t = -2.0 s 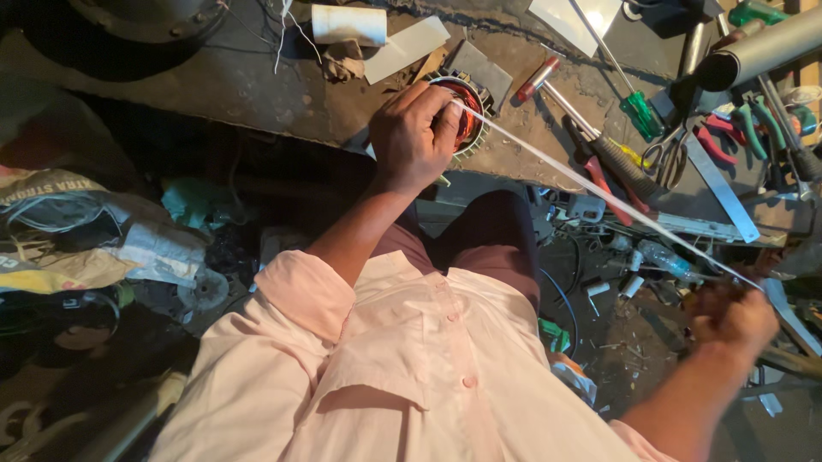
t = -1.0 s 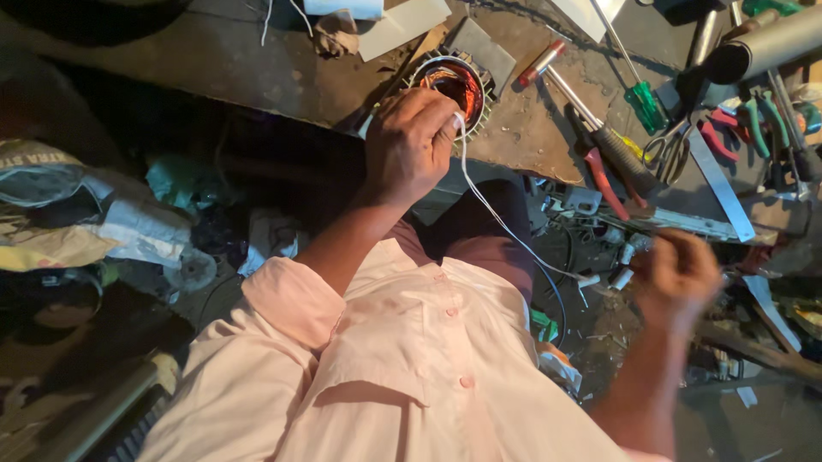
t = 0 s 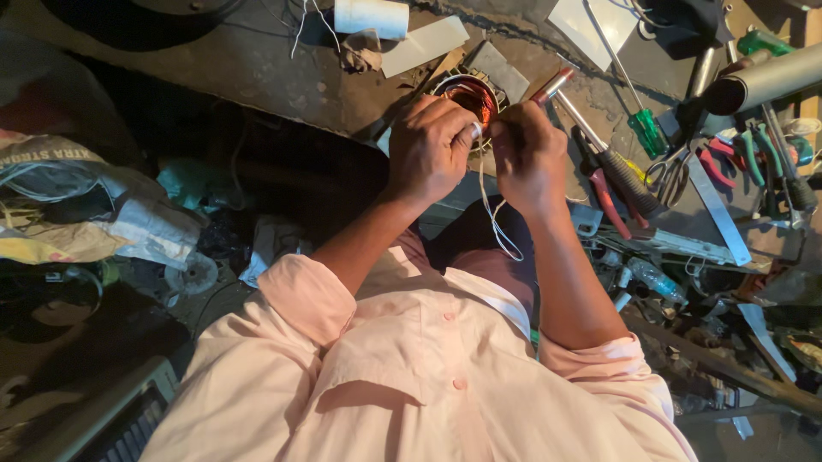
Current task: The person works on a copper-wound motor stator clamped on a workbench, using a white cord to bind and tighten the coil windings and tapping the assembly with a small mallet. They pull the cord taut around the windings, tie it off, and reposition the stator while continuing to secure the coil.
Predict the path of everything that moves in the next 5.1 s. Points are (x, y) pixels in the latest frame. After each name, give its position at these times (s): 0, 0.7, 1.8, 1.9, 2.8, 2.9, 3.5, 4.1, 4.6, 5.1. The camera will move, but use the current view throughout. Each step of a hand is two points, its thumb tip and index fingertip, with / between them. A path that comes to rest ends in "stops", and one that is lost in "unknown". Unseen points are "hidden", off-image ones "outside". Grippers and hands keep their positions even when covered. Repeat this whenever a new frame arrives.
copper-wound motor stator: (465, 109) (464, 104) (464, 100) (463, 101) (461, 98) (461, 97) (459, 96) (455, 96) stops
white binding cord: (495, 221) (488, 218) (489, 214) (487, 215) (475, 208) (475, 207) (477, 195) (477, 195) (480, 195) (490, 186)
left hand: (476, 124)/(472, 123) (475, 120)/(463, 120) (471, 112)/(459, 112) (470, 115)/(459, 112) (465, 127)/(459, 120) (458, 133)/(460, 122) (453, 138)/(454, 129) (462, 140)/(455, 129) (449, 140)/(453, 128) (455, 137)/(449, 128)
right hand: (499, 123)/(502, 122) (501, 132)/(497, 126) (514, 164)/(529, 126) (497, 158)/(510, 115) (521, 121)/(513, 112) (525, 106)/(519, 95) (492, 89)/(491, 71) (483, 99)/(477, 71) (496, 85)/(485, 76) (480, 72)/(481, 70)

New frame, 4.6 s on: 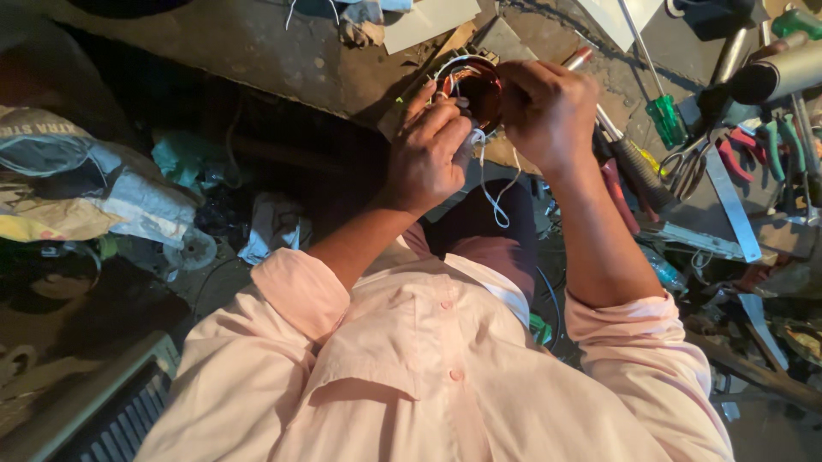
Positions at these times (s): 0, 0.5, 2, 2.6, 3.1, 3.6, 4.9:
copper-wound motor stator: (467, 92) (464, 96) (457, 115) stops
white binding cord: (493, 201) (503, 191) (537, 87) (480, 31) (479, 31) (595, 213) (522, 179)
left hand: (461, 142)/(465, 129) (467, 137)/(461, 128) (481, 24)/(469, 28) (479, 21)/(466, 20) (473, 23)/(458, 25) (475, 24)/(462, 27) (492, 71)/(483, 63)
right hand: (513, 83)/(502, 74) (496, 68)/(497, 66) (592, 97)/(593, 67) (464, 102)/(459, 100) (463, 138)/(459, 132) outside (470, 98)/(471, 87)

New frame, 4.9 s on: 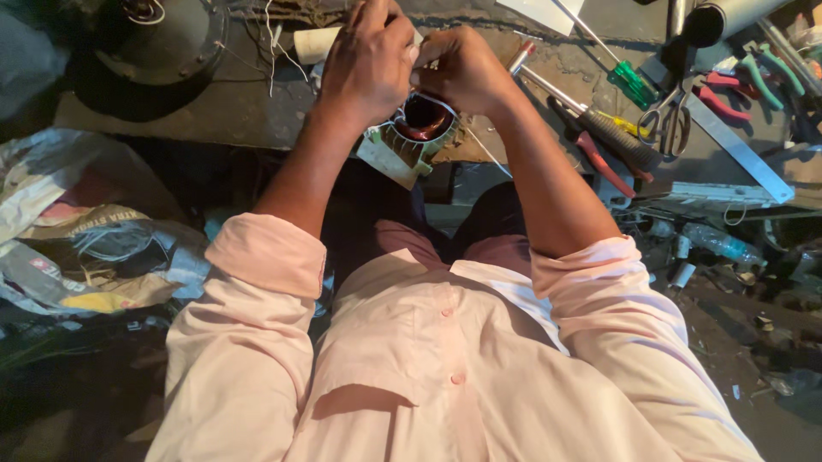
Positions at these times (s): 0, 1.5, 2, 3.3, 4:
white binding cord: (478, 141) (456, 116) stops
left hand: (412, 47)/(402, 42) (400, 89)/(398, 83) (398, 78)/(395, 77) (390, 92)/(396, 74) (396, 85)/(395, 88)
right hand: (415, 81)/(412, 70) (409, 66)/(416, 61) (410, 67)/(418, 60) (409, 59)/(413, 50) (411, 57)/(413, 44)

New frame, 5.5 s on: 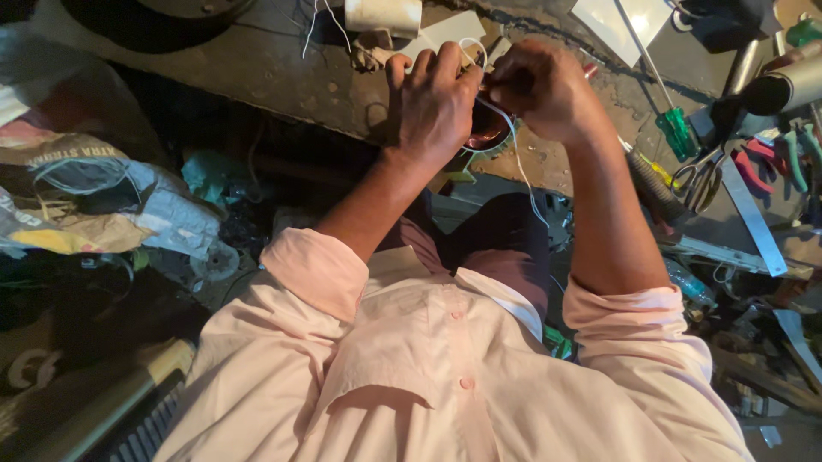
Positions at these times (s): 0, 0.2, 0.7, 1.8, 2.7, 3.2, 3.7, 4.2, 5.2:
copper-wound motor stator: (483, 123) (483, 121) (484, 118) (481, 129) (491, 118) (499, 113) (502, 115) (499, 115) (482, 110)
white binding cord: (515, 141) (514, 139) (516, 138) (530, 190) (511, 166) (492, 150) (495, 150) (494, 133) (512, 137)
left hand: (470, 86)/(473, 80) (469, 86)/(473, 78) (472, 81)/(473, 79) (476, 82)/(478, 75) (474, 92)/(476, 86) (486, 86)/(483, 86) (487, 80)/(485, 78) (489, 88)/(490, 83) (514, 129)/(497, 135)
right hand: (496, 96)/(500, 83) (496, 96)/(504, 84) (501, 91)/(509, 80) (487, 127)/(497, 100) (530, 227)/(528, 234) (502, 171)/(497, 188) (486, 193)/(486, 205) (521, 152)/(507, 162) (558, 177)/(559, 173)

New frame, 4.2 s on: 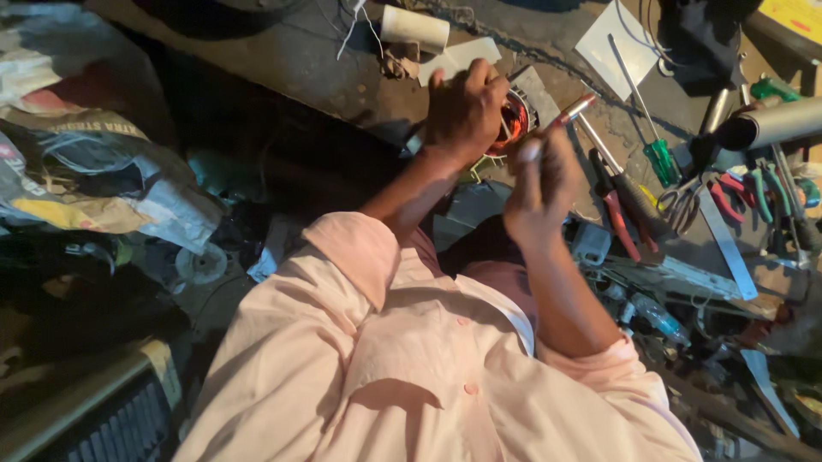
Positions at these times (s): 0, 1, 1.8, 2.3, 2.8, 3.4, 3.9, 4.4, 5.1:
copper-wound motor stator: (507, 121) (495, 114) (499, 117) (498, 119) (497, 109) (496, 109) (495, 110) (497, 113) (498, 131)
white binding cord: (506, 131) (520, 138) (516, 185) (516, 171) (518, 132) (516, 129) (514, 131) (514, 132) (538, 113)
small red-tipped mallet: (614, 167) (614, 167) (614, 167) (618, 162) (630, 130) (571, 114) (565, 129) (555, 136) (605, 166)
left hand: (501, 95)/(502, 92) (522, 131)/(507, 136) (523, 135)/(508, 140) (522, 136)/(502, 145) (521, 125)/(502, 134) (514, 131)/(502, 129) (514, 128)/(501, 130) (515, 128)/(501, 134) (566, 59)/(552, 73)
right hand: (534, 141)/(520, 153) (553, 186)/(552, 184) (501, 222)/(504, 216) (612, 167)/(622, 152) (624, 143)/(633, 112) (577, 127)/(557, 81) (584, 135)/(569, 104) (574, 139)/(558, 116) (612, 172)/(595, 143)

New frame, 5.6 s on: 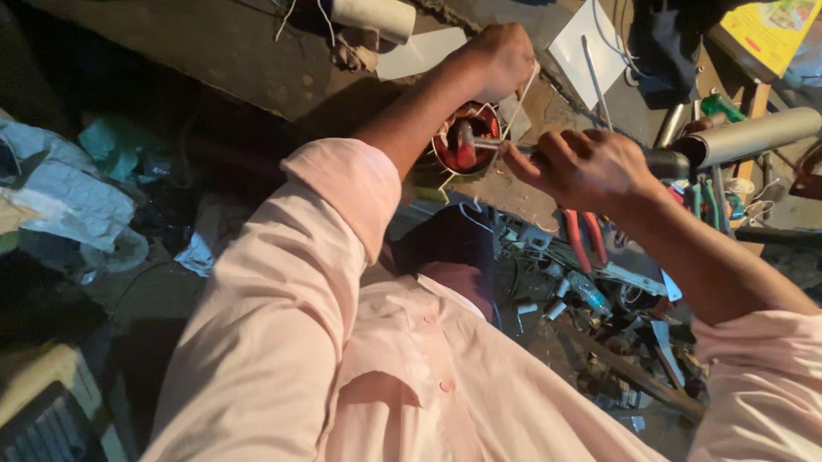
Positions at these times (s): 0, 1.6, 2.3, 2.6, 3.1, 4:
copper-wound motor stator: (465, 139) (465, 139) (470, 150) (470, 157) (455, 154) (454, 154)
white binding cord: (516, 109) (496, 80) (514, 105) (491, 190) (542, 235) (553, 306)
small red-tipped mallet: (546, 153) (541, 172) (569, 183) stops
left hand: (537, 67)/(524, 73) (508, 24)/(494, 50) (515, 88)/(503, 91) (480, 171)/(480, 167) (465, 181)/(461, 176) (473, 177)/(463, 175)
right hand: (542, 167)/(498, 154) (554, 193)/(534, 150) (550, 176)/(565, 144) (486, 222)/(495, 171) (623, 280)/(628, 268) (673, 430)/(673, 426)

